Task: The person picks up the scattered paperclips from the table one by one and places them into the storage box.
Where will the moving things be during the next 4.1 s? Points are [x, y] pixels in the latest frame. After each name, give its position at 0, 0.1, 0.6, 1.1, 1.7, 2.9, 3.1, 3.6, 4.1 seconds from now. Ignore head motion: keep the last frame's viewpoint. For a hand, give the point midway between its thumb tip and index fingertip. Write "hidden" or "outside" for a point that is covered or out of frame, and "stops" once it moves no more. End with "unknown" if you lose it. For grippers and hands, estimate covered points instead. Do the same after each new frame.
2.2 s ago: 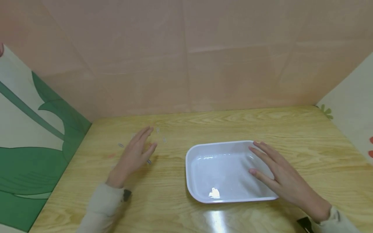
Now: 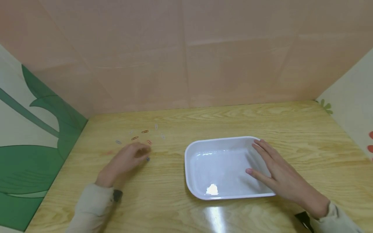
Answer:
blue paperclip: [147, 159] [147, 159] [147, 159] [148, 159] [149, 158] [152, 155] [154, 153] [163, 147] [177, 150]
left hand: [156, 153] [156, 154] [155, 159] [155, 160] [156, 159] [158, 157] [160, 156] [169, 149] [183, 151]

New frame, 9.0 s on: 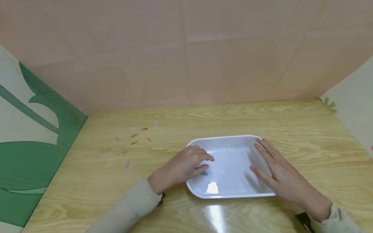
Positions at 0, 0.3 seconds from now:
left hand: [217, 165] [212, 158]

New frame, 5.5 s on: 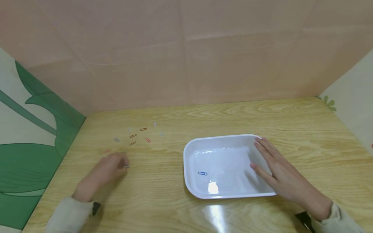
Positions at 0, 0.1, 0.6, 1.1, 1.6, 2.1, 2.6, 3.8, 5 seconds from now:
blue paperclip: [126, 166] [126, 166] [128, 165] hidden hidden hidden [136, 156] [165, 152] [197, 154]
left hand: [133, 170] [134, 170] [136, 168] [136, 167] [137, 168] [139, 162] [144, 158] [172, 154] [204, 156]

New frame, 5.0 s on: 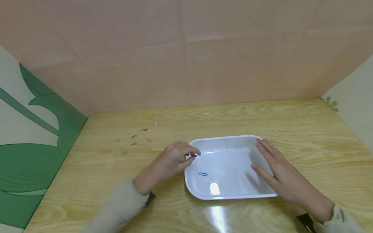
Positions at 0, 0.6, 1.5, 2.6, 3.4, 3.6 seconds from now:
blue paperclip: [197, 155] [206, 158] [213, 162] [211, 167] stops
left hand: [204, 157] [213, 159] [219, 162] [216, 165] [219, 157] [216, 152]

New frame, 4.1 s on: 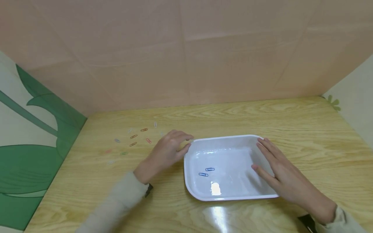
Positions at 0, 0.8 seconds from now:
left hand: [199, 142] [182, 137]

